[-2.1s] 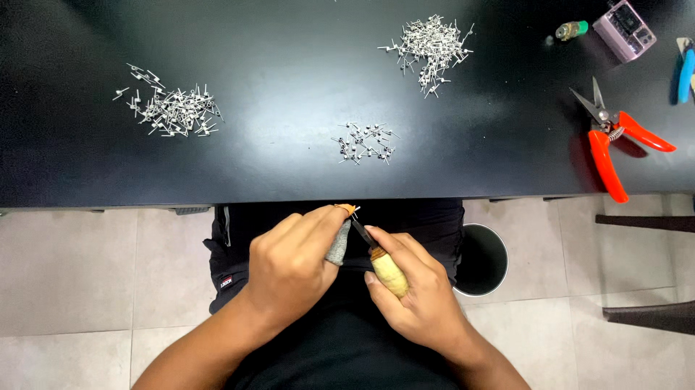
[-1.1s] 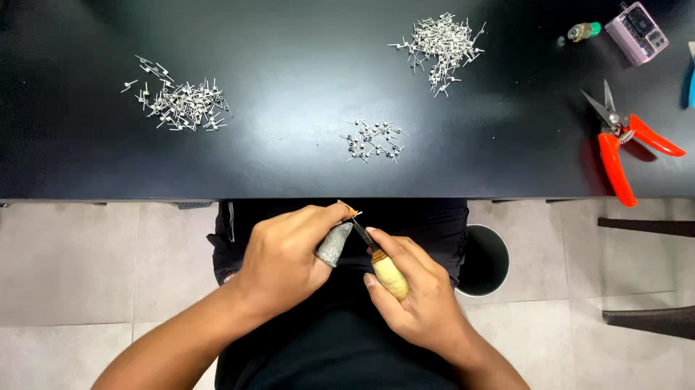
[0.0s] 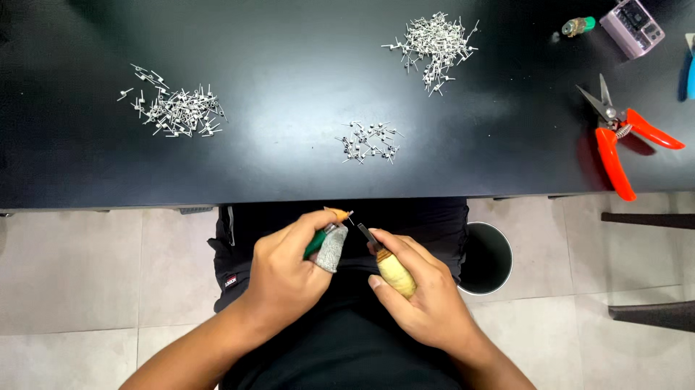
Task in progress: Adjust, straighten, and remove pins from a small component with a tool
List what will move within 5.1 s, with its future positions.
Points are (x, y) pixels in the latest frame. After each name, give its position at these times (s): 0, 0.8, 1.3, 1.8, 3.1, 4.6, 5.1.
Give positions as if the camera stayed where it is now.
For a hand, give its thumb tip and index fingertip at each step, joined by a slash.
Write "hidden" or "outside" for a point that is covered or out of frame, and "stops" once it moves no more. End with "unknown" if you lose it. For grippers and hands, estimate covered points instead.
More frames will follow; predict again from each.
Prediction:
small knife with yellow wrapped handle: (388, 265) (379, 273) (382, 266) (424, 300) (488, 157) (452, 223) (403, 242)
green-handled holding tool: (317, 242) (324, 270) (316, 254) hidden (217, 203) hidden (325, 239)
small metal component with pins: (350, 218) (342, 233) (347, 227) (334, 343) hidden hidden hidden
small metal component with pins: hidden hidden hidden hidden hidden (398, 236) (359, 215)
left hand: (334, 233)/(339, 215) (338, 231)/(343, 236) (339, 235)/(339, 228) (321, 362)/(323, 359) (240, 182)/(232, 163) (365, 245)/(387, 235) (352, 231)/(362, 208)
right hand: (373, 277)/(371, 232) (371, 280)/(362, 240) (384, 267)/(374, 233) (414, 310)/(392, 308) (446, 168)/(488, 111) (407, 235)/(423, 214) (380, 263)/(398, 201)

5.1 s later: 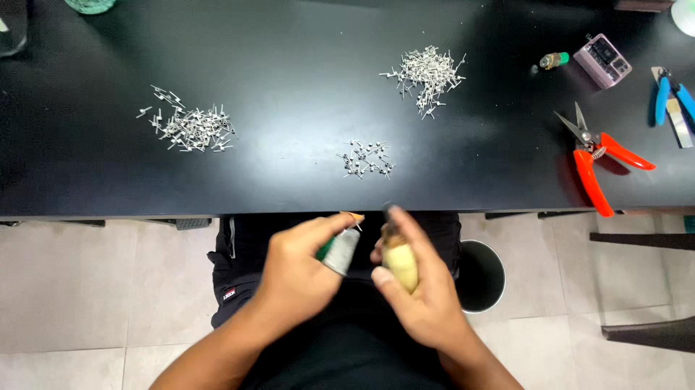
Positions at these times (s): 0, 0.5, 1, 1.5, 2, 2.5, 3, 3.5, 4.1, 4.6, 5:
small knife with yellow wrapped handle: (397, 252) (382, 270) (383, 268) (384, 273) (384, 270) (385, 267) (383, 270) (385, 268) (384, 276) (380, 276) (388, 279)
green-handled holding tool: (325, 248) (319, 250) (317, 250) (316, 250) (314, 251) (312, 242) (315, 247) hidden hidden (320, 247) (319, 274)
small metal component with pins: (357, 226) (354, 227) (358, 218) (356, 227) (357, 224) (348, 222) (352, 226) (349, 224) (348, 238) (350, 242) (350, 246)
left hand: (351, 241)/(360, 220) (352, 244)/(358, 221) (319, 236)/(350, 213) (336, 237)/(349, 221) (345, 242)/(361, 235) (334, 238)/(350, 223) (343, 242)/(352, 228) (325, 238)/(341, 228) (344, 243)/(348, 235) (346, 234)/(348, 229) (327, 257)/(346, 257)
right hand: (377, 272)/(393, 214) (366, 283)/(368, 238) (369, 281)/(370, 236) (370, 281)/(370, 239) (370, 280)/(370, 238) (370, 281)/(370, 238) (368, 281)/(369, 239) (370, 282)/(369, 239) (368, 288)/(363, 246) (372, 288)/(376, 244) (374, 293)/(375, 246)

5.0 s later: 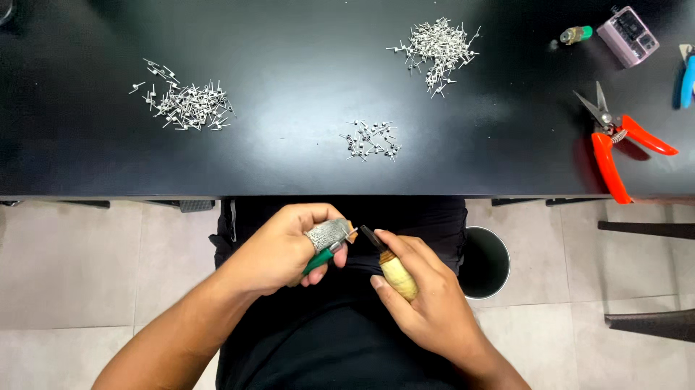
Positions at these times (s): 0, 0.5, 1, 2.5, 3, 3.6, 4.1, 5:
small knife with yellow wrapped handle: (391, 265) (386, 264) (386, 266) (395, 263) (391, 265) (387, 266) (444, 271) (433, 282)
green-handled holding tool: (320, 259) (322, 250) (323, 241) hidden (323, 253) hidden hidden hidden
small metal component with pins: (353, 231) (352, 219) (358, 221) (360, 219) (352, 227) (355, 224) (353, 247) (348, 311)
left hand: (328, 242)/(348, 242) (344, 238)/(360, 218) (354, 233)/(360, 219) (343, 239)/(355, 232) (346, 244)/(346, 222) (351, 232)/(349, 225) (347, 310)/(347, 292) (329, 309)/(328, 316)
right hand: (377, 279)/(378, 232) (372, 278)/(373, 232) (372, 278)/(374, 234) (378, 279)/(375, 234) (378, 276)/(373, 234) (383, 268)/(378, 231) (421, 278)/(410, 269) (417, 290)/(400, 280)

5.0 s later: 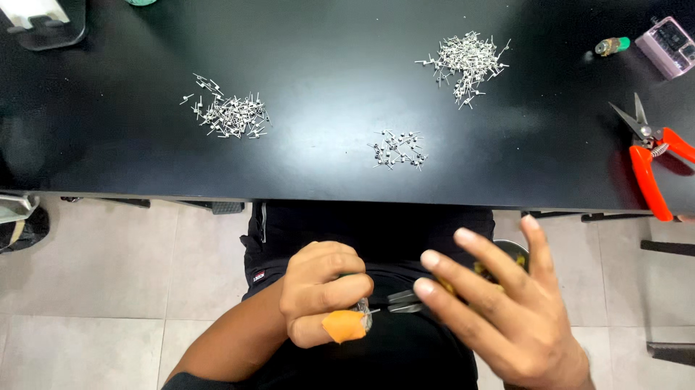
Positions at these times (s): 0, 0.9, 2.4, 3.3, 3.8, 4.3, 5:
small knife with yellow wrapped handle: (456, 288) (414, 144) (437, 241) (414, 265) stops
green-handled holding tool: hidden (244, 156) hidden (350, 238) stops
small metal component with pins: hidden hidden (391, 210) (387, 219) (383, 223) stops
left hand: (353, 308)/(352, 314) (272, 128)/(251, 104) (382, 224)/(393, 206) (383, 233)/(391, 214) (368, 233)/(385, 220) (366, 230)/(381, 215) (369, 240)/(387, 225)
right hand: (440, 296)/(423, 284) (416, 161)/(414, 144) (411, 260)/(434, 202) (397, 274)/(403, 232) (398, 271)/(400, 231) (395, 275)/(399, 234) (393, 279)/(395, 236)

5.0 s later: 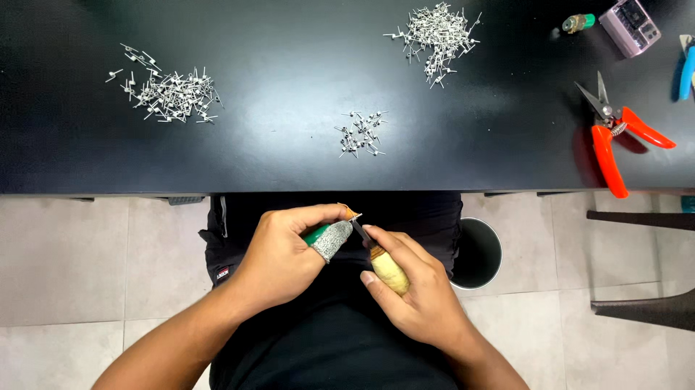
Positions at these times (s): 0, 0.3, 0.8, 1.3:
left hand: (339, 235)/(357, 218) (339, 228)/(350, 208) (329, 234)/(352, 224) (347, 234)/(349, 231)

